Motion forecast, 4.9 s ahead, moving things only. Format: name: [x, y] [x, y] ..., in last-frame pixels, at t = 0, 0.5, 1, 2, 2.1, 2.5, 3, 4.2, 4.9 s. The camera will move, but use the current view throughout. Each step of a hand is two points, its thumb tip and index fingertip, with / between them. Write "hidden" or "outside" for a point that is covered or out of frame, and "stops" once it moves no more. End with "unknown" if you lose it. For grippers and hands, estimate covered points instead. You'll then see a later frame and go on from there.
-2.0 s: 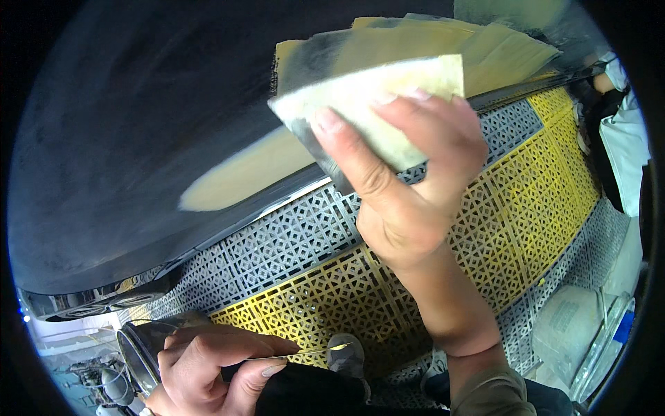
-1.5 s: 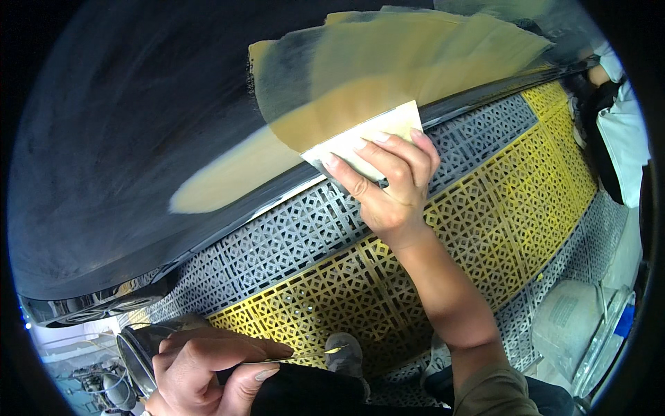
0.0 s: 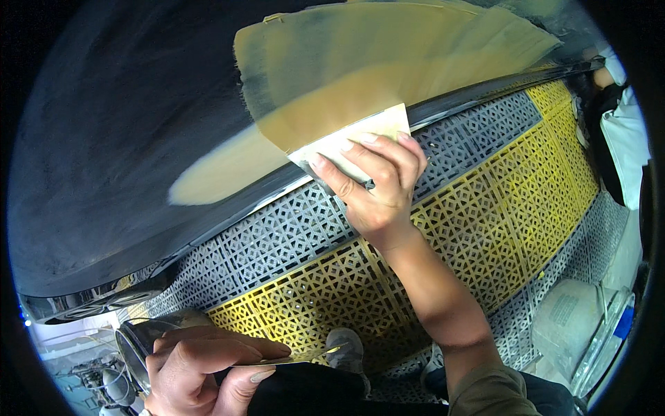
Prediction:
wide metal putty spreader: [351, 146] [393, 188] [356, 182] [329, 148] [420, 98] [319, 138] [357, 178] [358, 206] [308, 136]
angled metal putty blade with yellow filler: [286, 360] [252, 320] [179, 320] [198, 357] [208, 356] [190, 364] [180, 339] [287, 404] [269, 367]
left hand: [268, 373]/[234, 351] [218, 340]/[184, 324] [138, 360]/[108, 315] [160, 386]/[129, 345] [158, 383]/[120, 330] [142, 394]/[88, 331] [161, 384]/[124, 344] [259, 415]/[224, 407] [262, 384]/[233, 369]
right hand: [336, 179]/[320, 165] [381, 228]/[382, 207] [367, 212]/[343, 190] [331, 190]/[283, 135] [425, 164]/[407, 91] [294, 185]/[273, 164] [359, 211]/[353, 181] [387, 211]/[383, 180] [274, 177]/[261, 154]

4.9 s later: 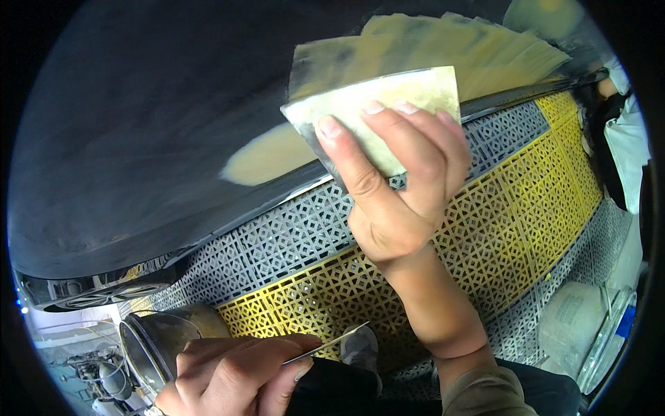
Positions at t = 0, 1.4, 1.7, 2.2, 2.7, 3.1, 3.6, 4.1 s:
wide metal putty spreader: [374, 120] [350, 135] [357, 153] [404, 184] [418, 145] [376, 106] [450, 79] [442, 77]
angled metal putty blade with yellow filler: [324, 344] [329, 359] [329, 363] [261, 322] [205, 340] [235, 329] [231, 348] [239, 360]
left hand: [312, 365]/[288, 347] [308, 373]/[276, 368] [304, 374]/[274, 372] [232, 353]/[191, 328] [155, 370]/[110, 306] [188, 358]/[145, 302] [187, 385]/[134, 315] [192, 386]/[109, 306]
right hand: [335, 155]/[332, 130] [321, 180]/[309, 154] [338, 187]/[325, 169] [398, 213]/[398, 183] [419, 176]/[416, 136] [348, 134]/[335, 84] [417, 110]/[419, 65] [429, 107]/[417, 67]

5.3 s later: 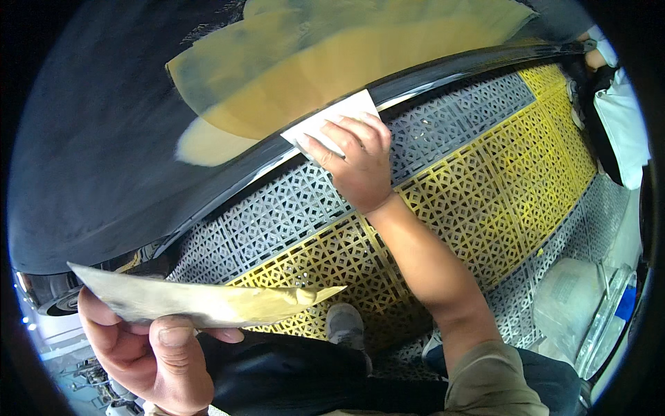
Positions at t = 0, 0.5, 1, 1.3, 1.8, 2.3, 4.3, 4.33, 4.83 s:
wide metal putty spreader: [332, 127] [389, 178] [320, 203] [308, 194] [239, 101] [260, 127] [253, 169] [240, 168] [213, 156]
angled metal putty blade with yellow filler: [197, 302] [201, 240] [156, 243] [149, 245] [273, 290] [282, 270] [275, 288] [266, 291] [241, 278]
left hand: [159, 325]/[122, 264] [159, 265]/[143, 242] [137, 274]/[114, 256] [117, 253]/[110, 242] [242, 276]/[248, 260] [255, 258]/[261, 246] [252, 269]/[254, 261] [245, 272]/[247, 262] [214, 263]/[221, 251]
right hand: [320, 156]/[308, 141] [406, 207]/[403, 156] [307, 257]/[281, 251] [302, 234]/[283, 225] [228, 141]/[187, 115] [235, 182]/[223, 150] [235, 213]/[220, 190] [224, 216]/[211, 189] [193, 206]/[183, 176]

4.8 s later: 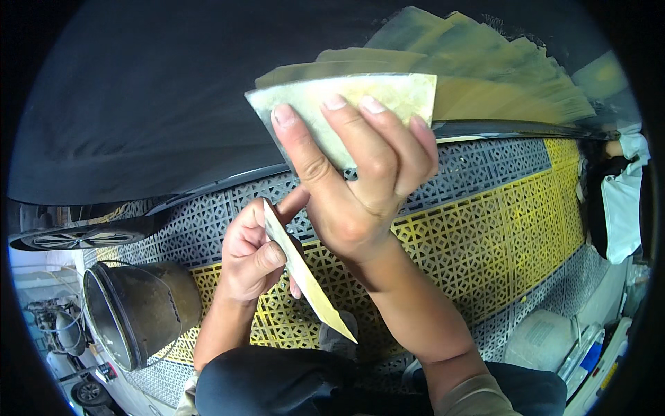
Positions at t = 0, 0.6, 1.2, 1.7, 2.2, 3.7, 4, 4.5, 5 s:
wide metal putty spreader: [343, 120] [351, 149] [335, 118] [330, 145] [364, 149] [424, 94] [394, 118] [406, 146] [466, 96]
angled metal putty blade with yellow filler: [303, 272] [337, 255] [291, 290] [309, 267] [328, 297] [366, 292] [358, 276] [379, 258] [416, 272]
left hand: [275, 249]/[276, 234] [315, 232]/[311, 234] [267, 266]/[270, 254] [286, 244]/[289, 234] [306, 271]/[299, 260] [344, 263]/[333, 244] [335, 252]/[325, 241] [362, 238]/[355, 237] [395, 252]/[378, 239]
right hand: [282, 169]/[286, 125] [327, 181]/[318, 154] [266, 177]/[271, 123] [301, 182]/[290, 154] [310, 195]/[313, 157] [363, 140]/[376, 93] [346, 173]/[350, 127] [380, 181]/[376, 151] [420, 123]/[430, 91]

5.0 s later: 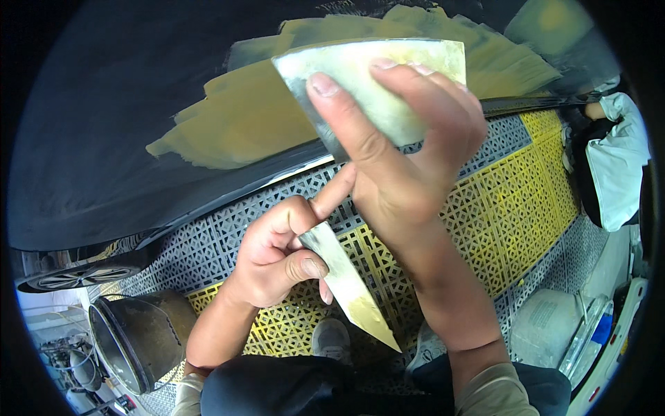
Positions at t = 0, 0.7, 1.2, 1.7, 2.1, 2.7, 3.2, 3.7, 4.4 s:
wide metal putty spreader: [371, 94] [369, 142] [436, 215] [377, 221] [411, 167] [392, 113] [407, 143] [424, 87] [409, 136]
angled metal putty blade with yellow filler: [348, 283] [362, 252] [327, 231] [276, 232] [340, 257] [379, 254] [387, 260] [396, 246] [395, 243]
left hand: [318, 267]/[309, 255] [343, 233]/[337, 232] [290, 231]/[287, 222] [255, 243]/[238, 232] [300, 249]/[291, 232] [351, 240]/[346, 229] [367, 244]/[363, 240] [373, 233]/[359, 215] [379, 224]/[375, 224]
right hand: [333, 133]/[319, 103] [349, 184]/[342, 155] [444, 233]/[443, 197] [359, 255]/[344, 241] [405, 195]/[392, 171] [355, 167]/[355, 120] [376, 185]/[377, 152] [377, 144]/[384, 91] [392, 171]/[384, 147]

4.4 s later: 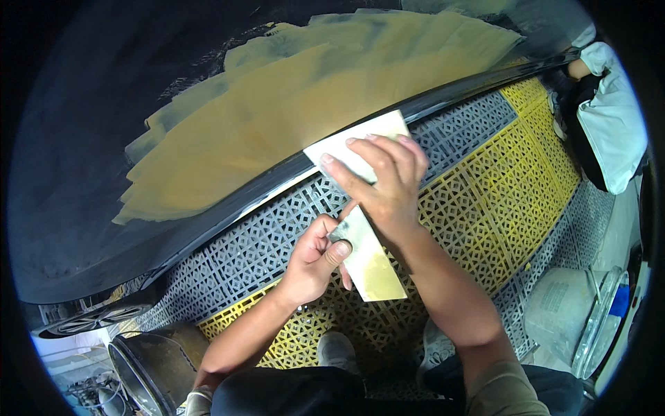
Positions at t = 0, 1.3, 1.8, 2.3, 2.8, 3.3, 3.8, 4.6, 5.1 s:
wide metal putty spreader: [359, 148] [385, 211] [421, 161] [434, 132] [426, 136] [423, 133] [420, 134] [410, 139] [408, 151]
angled metal putty blade with yellow filler: [367, 258] [317, 261] [401, 253] [432, 224] [423, 224] [416, 229] [412, 235] [403, 242] [401, 244]
left hand: [346, 242]/[344, 241] [288, 260]/[284, 252] [388, 246]/[388, 240] [421, 216]/[416, 212] [412, 217]/[407, 215] [403, 219]/[400, 215] [400, 223]/[393, 220] [387, 231]/[383, 226] [387, 230]/[380, 229]
right hand: [347, 188]/[333, 165] [395, 211]/[390, 199] [424, 179]/[417, 162] [419, 159]/[414, 138] [412, 168]/[406, 148] [404, 168]/[399, 143] [402, 173]/[397, 145] [389, 181]/[385, 150] [388, 187]/[384, 158]

